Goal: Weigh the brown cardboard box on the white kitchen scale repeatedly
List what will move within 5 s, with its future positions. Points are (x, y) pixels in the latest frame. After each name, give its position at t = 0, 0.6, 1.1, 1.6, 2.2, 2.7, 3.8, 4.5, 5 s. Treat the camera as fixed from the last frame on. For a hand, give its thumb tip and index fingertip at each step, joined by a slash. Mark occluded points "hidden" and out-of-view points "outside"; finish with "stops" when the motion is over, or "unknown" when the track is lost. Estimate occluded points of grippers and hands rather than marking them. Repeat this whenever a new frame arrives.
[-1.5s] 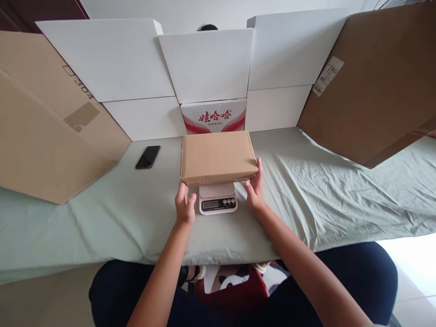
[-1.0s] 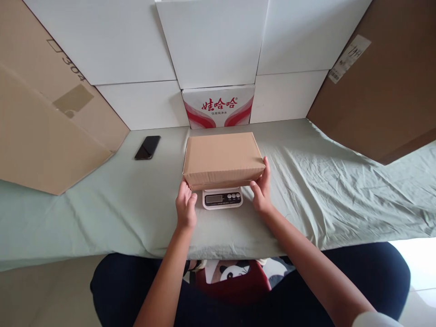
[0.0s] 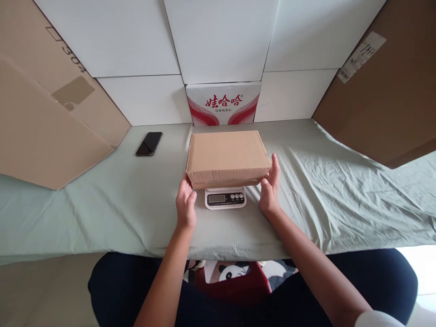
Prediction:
brown cardboard box: (228, 159) (229, 125) (223, 136) (222, 136) (224, 135) (227, 158) (225, 159) (224, 134) (223, 136)
left hand: (196, 189)/(190, 169) (189, 146)/(201, 138) (190, 145)/(196, 141) (185, 144)/(194, 140) (191, 166)/(191, 147) (186, 192)/(189, 171) (185, 192)/(185, 171) (192, 140)/(197, 138) (193, 145)/(199, 142)
right hand: (262, 179)/(272, 154) (257, 137)/(263, 121) (248, 140)/(252, 127) (247, 142)/(250, 127) (249, 155)/(263, 130) (254, 179)/(266, 153) (261, 174)/(268, 150) (247, 138)/(252, 124) (245, 140)/(248, 127)

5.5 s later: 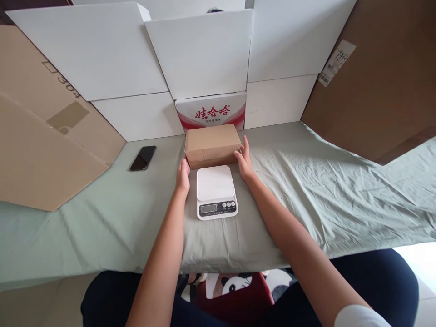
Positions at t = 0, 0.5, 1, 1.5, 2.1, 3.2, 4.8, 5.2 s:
brown cardboard box: (213, 145) (212, 146) (212, 147) (214, 166) (214, 168) (208, 134) (212, 143) (213, 163)
left hand: (181, 157)/(188, 153) (184, 157)/(190, 153) (181, 182)/(186, 165) (175, 208)/(183, 185) (174, 209)/(178, 185) (173, 165)/(183, 150) (184, 163)/(190, 155) (177, 203)/(184, 180)
right hand: (235, 150)/(244, 136) (231, 152)/(239, 137) (237, 171)/(251, 143) (240, 190)/(255, 160) (247, 187)/(259, 159) (238, 155)/(246, 128) (235, 154)/(243, 133) (241, 184)/(254, 156)

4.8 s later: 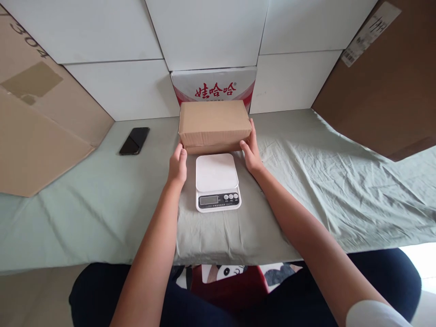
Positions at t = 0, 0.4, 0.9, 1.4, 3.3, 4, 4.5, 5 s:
brown cardboard box: (215, 127) (216, 150) (217, 156) (218, 156) (218, 156) (215, 129) (223, 156) (220, 157)
left hand: (182, 148)/(189, 140) (174, 195)/(182, 169) (171, 196)/(182, 176) (168, 195)/(171, 171) (173, 144)/(180, 136) unknown
right hand: (241, 142)/(250, 117) (248, 176)/(264, 145) (249, 183)/(265, 153) (253, 181)/(267, 152) unknown

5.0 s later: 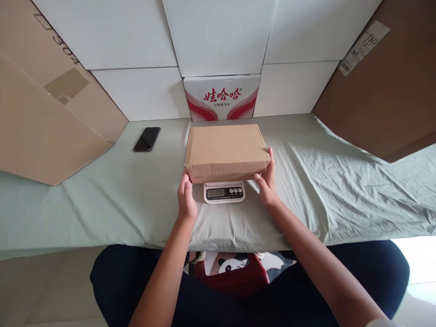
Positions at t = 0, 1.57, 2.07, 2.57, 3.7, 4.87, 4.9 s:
brown cardboard box: (227, 153) (222, 128) (222, 132) (222, 131) (223, 128) (226, 151) (226, 151)
right hand: (255, 175)/(270, 148) (247, 137)/(251, 121) (255, 135)/(263, 121) (249, 137)/(251, 122) (248, 141)/(254, 120) (256, 175)/(271, 147) (256, 175)/(271, 147)

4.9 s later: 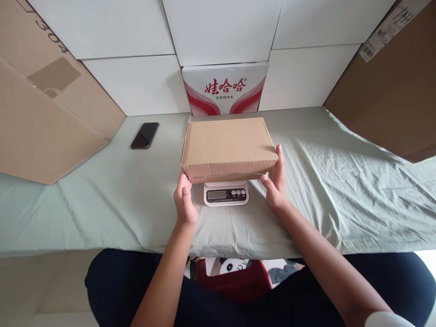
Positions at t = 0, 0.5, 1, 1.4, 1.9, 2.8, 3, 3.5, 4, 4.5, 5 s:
brown cardboard box: (228, 150) (229, 151) (228, 151) (230, 118) (224, 127) (224, 128) (224, 127) (229, 127) (230, 151) stops
left hand: (184, 186)/(191, 163) (176, 185)/(179, 161) (182, 184)/(192, 164) (170, 144)/(195, 134) unknown
right hand: (262, 177)/(279, 146) (275, 173)/(292, 143) (264, 174)/(276, 143) (261, 143)/(276, 113) (250, 132)/(254, 117) (252, 133)/(255, 118) (249, 135)/(255, 117) (259, 153)/(278, 123) (260, 180)/(276, 150) (261, 176)/(275, 147) (261, 173)/(275, 143)

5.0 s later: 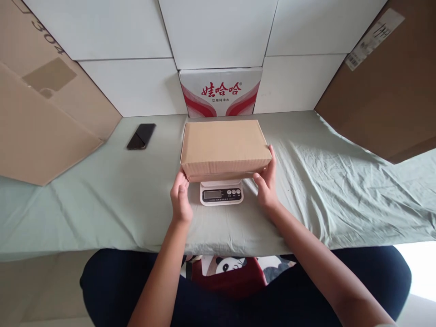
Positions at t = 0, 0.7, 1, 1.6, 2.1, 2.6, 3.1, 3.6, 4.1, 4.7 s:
brown cardboard box: (225, 151) (222, 126) (222, 128) (222, 129) (222, 129) (220, 119) (223, 144) (222, 149) stops
left hand: (182, 184)/(188, 162) (189, 139)/(196, 134) (189, 140)/(197, 134) (183, 138)/(192, 135) (187, 139)/(198, 137) (184, 146)/(191, 134) (179, 186)/(188, 162) (177, 190)/(189, 166) (172, 189)/(178, 164) (175, 187)/(184, 165)
right hand: (255, 173)/(268, 145) (243, 138)/(252, 120) (242, 136)/(251, 121) (244, 139)/(253, 124) (241, 144)/(248, 125) (241, 146)/(256, 121) (250, 183)/(266, 151) (251, 184)/(264, 153) (257, 178)/(270, 153) (255, 177)/(259, 157)

